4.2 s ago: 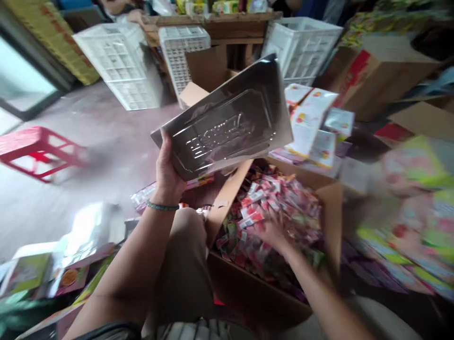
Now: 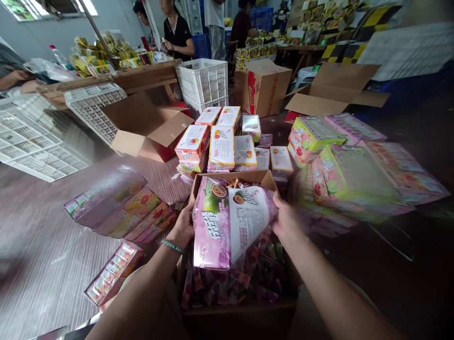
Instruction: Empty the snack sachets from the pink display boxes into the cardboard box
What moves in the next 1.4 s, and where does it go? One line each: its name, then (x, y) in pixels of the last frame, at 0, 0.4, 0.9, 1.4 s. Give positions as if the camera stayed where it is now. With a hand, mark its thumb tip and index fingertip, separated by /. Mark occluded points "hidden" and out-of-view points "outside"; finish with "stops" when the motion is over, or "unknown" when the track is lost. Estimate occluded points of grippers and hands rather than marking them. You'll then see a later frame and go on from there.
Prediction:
purple-pink passion fruit display box: (231, 222) (216, 201) (240, 202) (241, 198)
left hand: (201, 198)/(209, 199) (193, 192)/(206, 188) (185, 184)/(204, 179) unknown

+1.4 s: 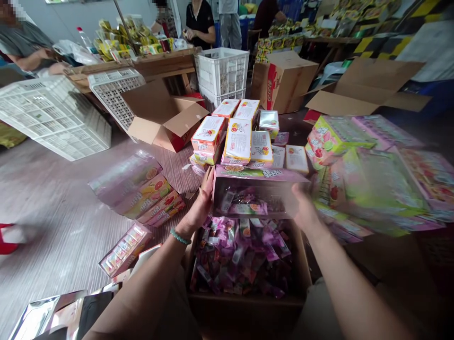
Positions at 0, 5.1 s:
pink and yellow grapefruit display box: (125, 249) (238, 220)
right hand: (288, 183)/(283, 181) (259, 192)/(255, 195)

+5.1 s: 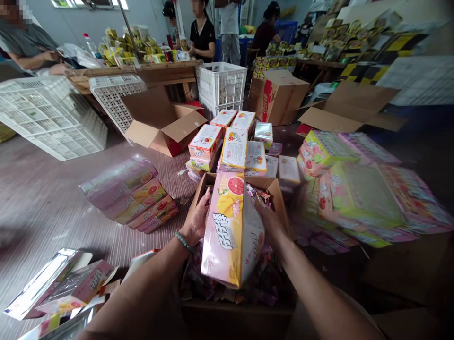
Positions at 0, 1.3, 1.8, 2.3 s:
pink and yellow grapefruit display box: (231, 227) (248, 195) (246, 198) (244, 203)

